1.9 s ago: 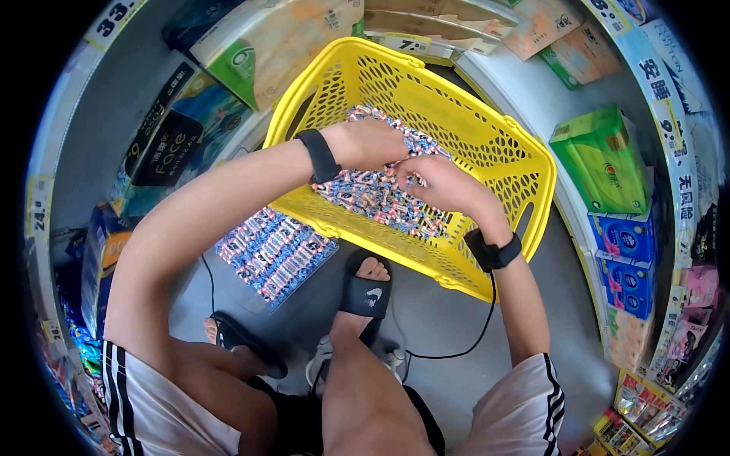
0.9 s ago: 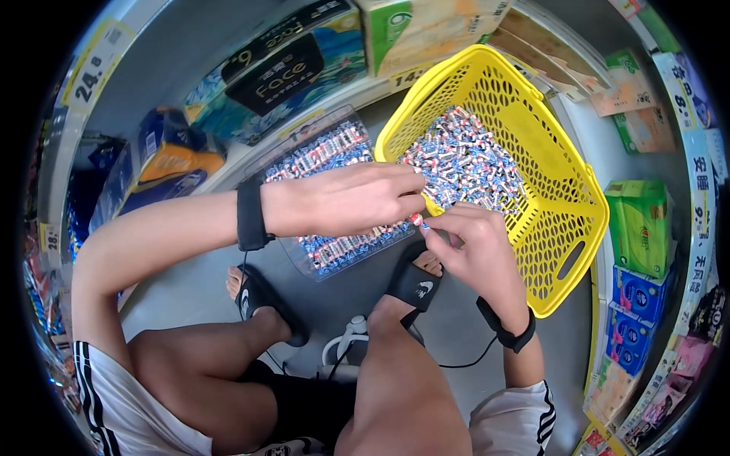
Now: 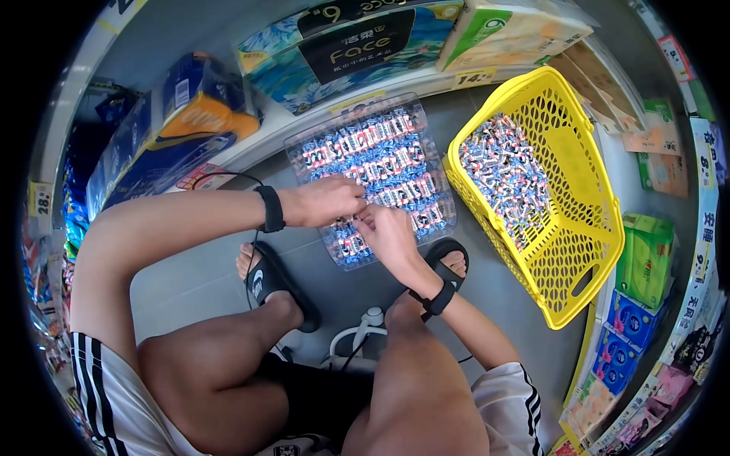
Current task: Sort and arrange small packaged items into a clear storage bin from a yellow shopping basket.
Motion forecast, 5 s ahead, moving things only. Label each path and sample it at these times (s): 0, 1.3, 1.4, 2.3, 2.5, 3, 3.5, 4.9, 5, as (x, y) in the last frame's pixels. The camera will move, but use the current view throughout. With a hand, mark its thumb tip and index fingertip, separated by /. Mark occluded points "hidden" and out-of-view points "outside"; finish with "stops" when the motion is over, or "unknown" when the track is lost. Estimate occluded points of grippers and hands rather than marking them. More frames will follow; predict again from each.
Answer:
blue and white wrapped candy: (357, 214) (342, 224) (342, 224) (342, 226) (342, 227) (344, 226) hidden hidden hidden
left hand: (341, 215)/(352, 209) (339, 247)/(329, 227) (338, 249)/(329, 228) (339, 230)/(332, 187) (340, 230)/(331, 189) (341, 231)/(335, 196) (430, 247)/(440, 228) (489, 169)/(485, 167) (487, 162)/(483, 161)
right hand: (359, 220)/(365, 216) (350, 219)/(353, 217) (349, 219)/(353, 217) (350, 221)/(353, 218) (349, 221)/(353, 219) (352, 223)/(354, 219) (430, 244)/(435, 238) (513, 188)/(494, 170) (514, 191)/(490, 174)

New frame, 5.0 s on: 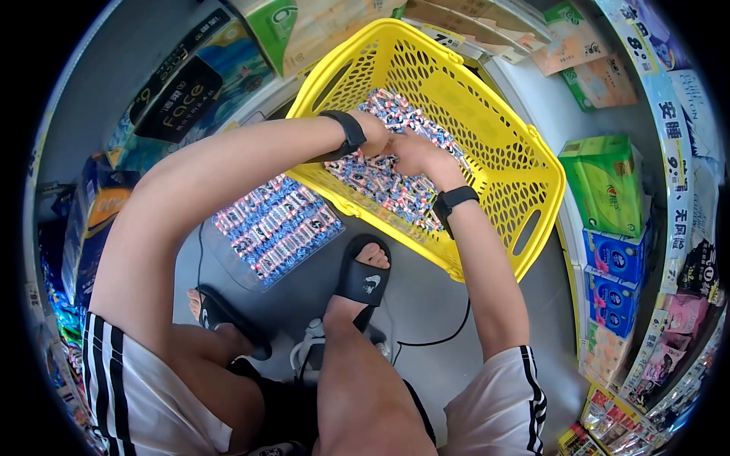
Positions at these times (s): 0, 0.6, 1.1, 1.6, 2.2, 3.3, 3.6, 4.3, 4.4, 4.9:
blue and white wrapped candy: hidden (395, 137) (418, 140) (425, 151) (383, 178) (252, 242) (248, 246) stops
left hand: (360, 145)/(360, 145) (375, 139)/(380, 136) (398, 150)/(400, 140) (404, 158)/(408, 147) (362, 179)/(365, 166) (234, 251)/(243, 241) (240, 267)/(241, 246) (244, 273)/(240, 249) stops
right hand: (406, 163)/(377, 154) (403, 154)/(385, 148) (427, 151)/(419, 137) (436, 161)/(433, 156) (396, 181)/(400, 180) (258, 244)/(258, 238) (254, 244)/(255, 241) (255, 243)/(248, 231) stops

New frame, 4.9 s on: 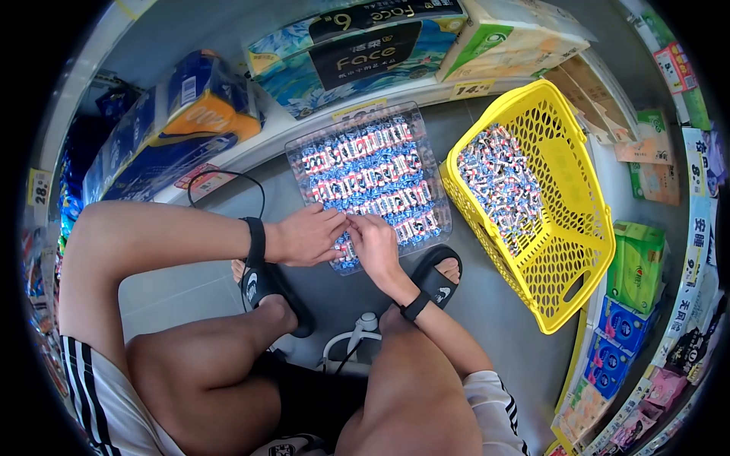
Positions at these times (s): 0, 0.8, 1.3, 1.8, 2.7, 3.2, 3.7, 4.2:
blue and white wrapped candy: hidden hidden hidden hidden hidden (531, 182) (538, 193) (534, 204)
left hand: (338, 253)/(340, 224) (473, 273)/(472, 255) (533, 228)/(543, 221) (523, 185)/(525, 181) (513, 174)/(515, 170) (516, 175)/(521, 175) (521, 187)/(525, 190) (523, 201)/(536, 193)
right hand: (354, 225)/(352, 212) (471, 251)/(472, 241) (545, 235)/(548, 233) (534, 213)/(536, 196) (524, 197)/(515, 176) (533, 205)/(521, 182) (543, 200)/(537, 193) (539, 211)/(540, 202)

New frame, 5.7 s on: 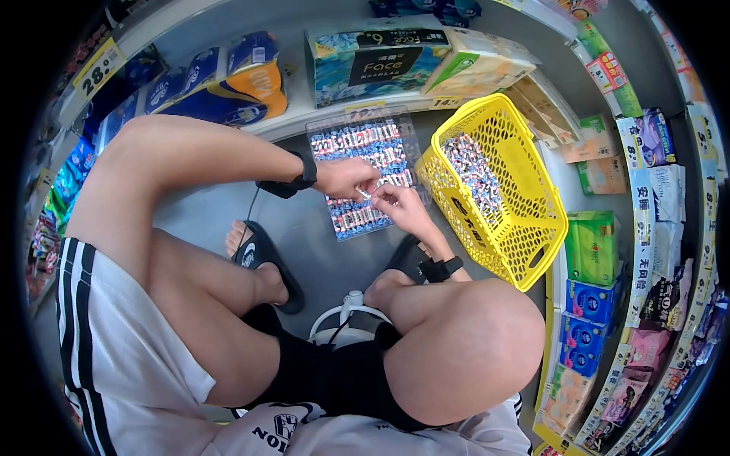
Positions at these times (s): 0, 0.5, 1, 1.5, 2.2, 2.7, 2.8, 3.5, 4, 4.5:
blue and white wrapped candy: (365, 194) (358, 192) (354, 193) (352, 195) (351, 196) (388, 199) (391, 201) (348, 194) (350, 197) (353, 192)
left hand: (360, 199)/(366, 186) (357, 201)/(370, 181) (345, 191)/(353, 186) (333, 197)/(346, 191) (342, 208)/(340, 194) (383, 199)/(381, 188) (387, 198)/(388, 188) (334, 199)/(332, 191) (340, 204)/(339, 196) (338, 205)/(336, 195)
right hand: (373, 197)/(374, 195) (358, 196)/(364, 190) (357, 196)/(360, 193) (355, 194)/(358, 194) (354, 197)/(356, 194) (384, 207)/(384, 203) (389, 208)/(388, 203) (360, 208)/(353, 194) (359, 209)/(355, 196) (363, 205)/(359, 188)

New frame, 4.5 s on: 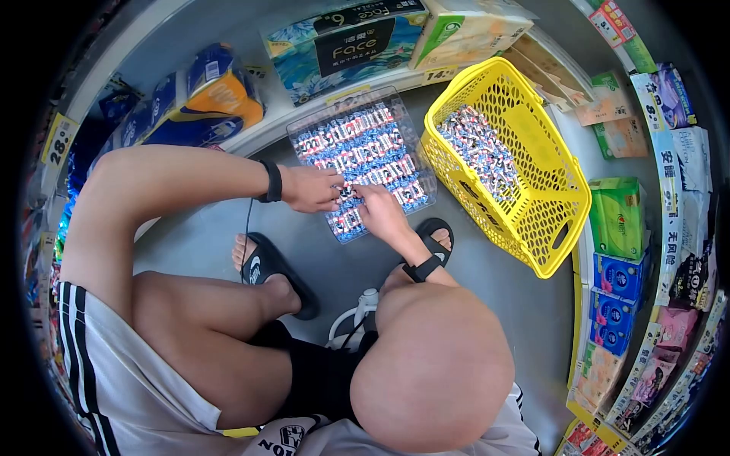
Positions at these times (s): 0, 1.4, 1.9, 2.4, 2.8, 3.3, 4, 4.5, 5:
blue and white wrapped candy: (348, 190) (370, 196) hidden hidden hidden hidden hidden hidden hidden
left hand: (334, 208)/(331, 196) (347, 216)/(351, 202) (460, 215)/(464, 203) (504, 176)/(504, 169) (495, 170)/(493, 167) (472, 167)/(470, 166) (465, 176)/(464, 176) (482, 183)/(482, 181) (486, 170)/(493, 165)
right hand: (361, 202)/(355, 184) (386, 196)/(380, 189) (481, 199)/(479, 197) (529, 179)/(527, 173) (527, 185)/(521, 178) (500, 202)/(483, 191) (489, 202)/(467, 187) (506, 198)/(494, 187) (502, 183)/(497, 174)

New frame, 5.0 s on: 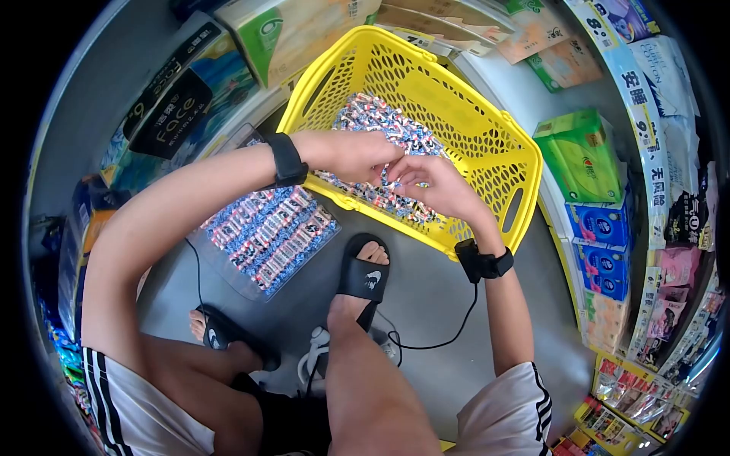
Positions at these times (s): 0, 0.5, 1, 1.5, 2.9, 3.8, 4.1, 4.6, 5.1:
blue and white wrapped candy: (386, 176) (386, 182) (355, 189) (275, 224) (254, 241) (256, 241) (257, 240) hidden hidden
left hand: (377, 179)/(385, 169) (366, 189)/(371, 177) (341, 191)/(346, 178) (253, 224)/(263, 214) (239, 242)/(243, 237) (241, 245)/(246, 237) (241, 245)/(247, 237) (247, 243)/(251, 233) (309, 243)/(315, 233)
right hand: (402, 188)/(392, 179) (394, 187)/(394, 180) (373, 190)/(377, 187) (291, 237)/(279, 231) (269, 253)/(258, 244) (269, 252)/(261, 241) (267, 253)/(261, 243) (271, 250)/(265, 239) (328, 253)/(328, 241)

